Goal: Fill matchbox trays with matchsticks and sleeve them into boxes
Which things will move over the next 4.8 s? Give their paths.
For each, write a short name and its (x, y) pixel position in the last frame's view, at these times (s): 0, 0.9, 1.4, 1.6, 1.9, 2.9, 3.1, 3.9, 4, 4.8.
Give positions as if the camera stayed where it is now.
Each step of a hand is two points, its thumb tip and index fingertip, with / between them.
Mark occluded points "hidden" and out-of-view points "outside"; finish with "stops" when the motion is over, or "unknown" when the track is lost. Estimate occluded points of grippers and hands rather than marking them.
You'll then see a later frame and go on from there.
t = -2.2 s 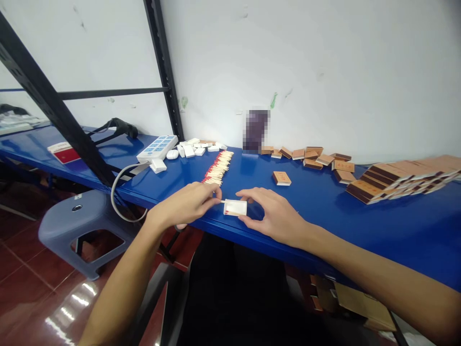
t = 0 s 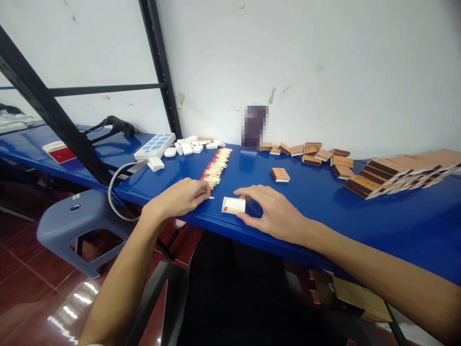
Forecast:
left hand: (209, 194)/(208, 199) (233, 202)/(233, 206) (196, 192)/(196, 194) (199, 191)/(199, 194) (199, 191)/(200, 193) (235, 206)/(234, 208) (221, 197)/(220, 198) (201, 189)/(201, 191) (200, 189)/(201, 191) (200, 190)/(198, 195)

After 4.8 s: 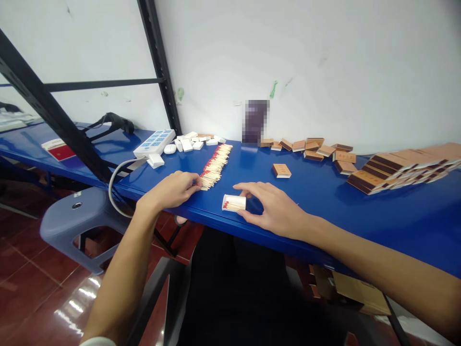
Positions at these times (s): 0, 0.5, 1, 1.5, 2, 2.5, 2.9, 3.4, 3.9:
red-tipped matchstick: (204, 188) (214, 193) hidden hidden hidden hidden hidden hidden hidden
red-tipped matchstick: hidden hidden hidden hidden hidden (206, 185) (220, 188) hidden hidden
left hand: (200, 186)/(198, 192) (209, 188)/(206, 196) (235, 200)/(234, 203) (189, 182)/(188, 183) (201, 183)/(199, 186) (201, 183)/(200, 186) (210, 183)/(209, 187) (232, 202)/(232, 204) (192, 183)/(193, 182)
right hand: (240, 210)/(232, 190) (240, 210)/(232, 189) (240, 210)/(233, 187) (239, 210)/(239, 208) (239, 210)/(238, 206) (239, 210)/(235, 201) (240, 209)/(232, 186) (240, 209)/(232, 180) (240, 210)/(237, 210)

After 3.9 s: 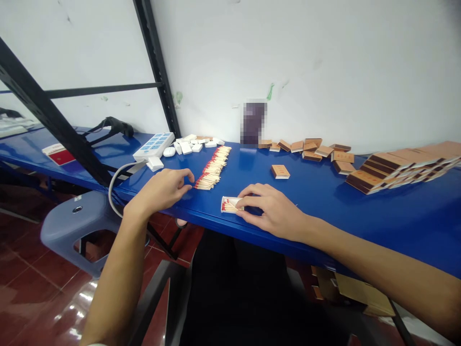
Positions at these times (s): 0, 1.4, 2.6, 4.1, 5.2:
red-tipped matchstick: hidden (208, 187) (233, 203) hidden hidden
left hand: (191, 186)/(192, 184) (204, 187)/(202, 191) (230, 202)/(232, 204) (228, 203)/(230, 203) (199, 188)/(198, 190)
right hand: (239, 211)/(237, 211) (238, 212)/(236, 208) (239, 211)/(231, 182) (238, 212)/(236, 204) (238, 211)/(235, 208)

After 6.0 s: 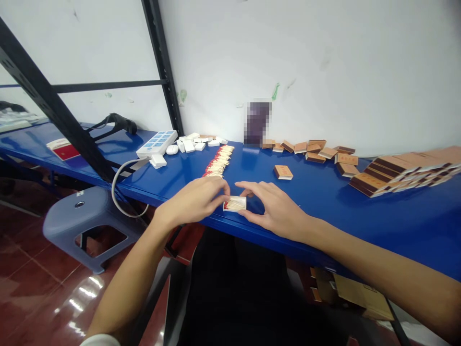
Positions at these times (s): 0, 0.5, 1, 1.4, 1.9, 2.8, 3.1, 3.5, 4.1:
left hand: (227, 196)/(225, 200) (231, 198)/(229, 201) (204, 184)/(202, 185) (205, 184)/(202, 186) (205, 184)/(202, 188) (232, 199)/(229, 204) (219, 190)/(218, 193) (200, 187)/(200, 187) (205, 187)/(202, 192)
right hand: (240, 210)/(234, 187) (241, 210)/(234, 185) (242, 210)/(233, 188) (242, 210)/(233, 191) (241, 211)/(234, 190) (240, 211)/(235, 200) (241, 211)/(240, 210) (240, 211)/(237, 204) (240, 211)/(237, 203)

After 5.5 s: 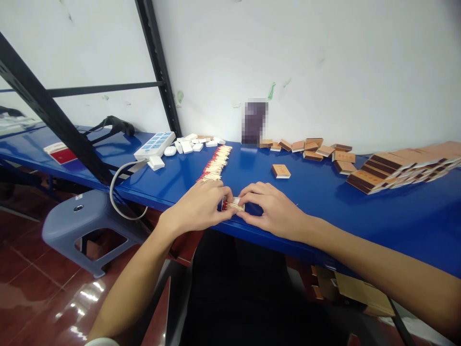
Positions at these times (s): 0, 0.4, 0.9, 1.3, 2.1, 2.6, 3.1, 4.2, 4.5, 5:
red-tipped matchstick: hidden hidden hidden (205, 186) (236, 202) hidden hidden hidden hidden hidden
red-tipped matchstick: hidden hidden hidden hidden hidden (203, 189) (216, 191) hidden hidden hidden
left hand: (235, 209)/(228, 207) (230, 212)/(229, 207) (196, 187)/(198, 186) (202, 185)/(201, 188) (232, 200)/(231, 204) (196, 187)/(197, 185) (210, 189)/(208, 194) (196, 185)/(197, 184) (198, 185)/(197, 187) (199, 186)/(201, 186)
right hand: (238, 212)/(239, 211) (239, 211)/(239, 212) (239, 211)/(237, 210) (239, 211)/(237, 208) (239, 211)/(231, 186) (240, 210)/(231, 188) (239, 211)/(231, 186) (240, 212)/(234, 210) stops

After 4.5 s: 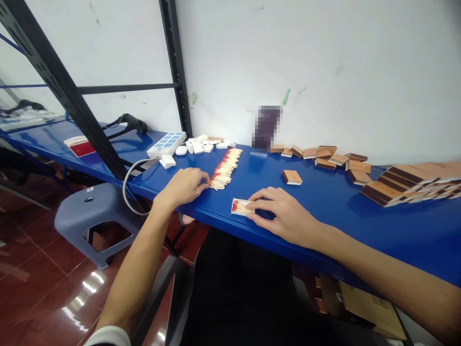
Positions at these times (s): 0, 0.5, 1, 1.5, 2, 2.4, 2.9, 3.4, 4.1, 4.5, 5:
red-tipped matchstick: hidden (214, 188) (216, 189) (218, 190) (219, 190) (233, 194) hidden hidden hidden hidden hidden
red-tipped matchstick: hidden hidden hidden hidden hidden hidden hidden hidden (217, 188) (237, 198) hidden
left hand: (208, 184)/(207, 187) (210, 186)/(211, 186) (212, 187)/(212, 188) (213, 187)/(214, 189) (214, 187)/(214, 190) (228, 191)/(225, 196) (249, 206)/(245, 208) (207, 184)/(206, 184) (212, 185)/(212, 188) (232, 194)/(232, 198) (247, 202)/(244, 205)
right hand: (249, 214)/(244, 213) (249, 214)/(245, 213) (250, 213)/(246, 212) (250, 213)/(246, 213) (250, 213)/(241, 204) (251, 213)/(243, 181) (251, 213)/(243, 180) (251, 213)/(242, 187) (251, 213)/(241, 190) (251, 213)/(243, 185) (251, 214)/(243, 186)

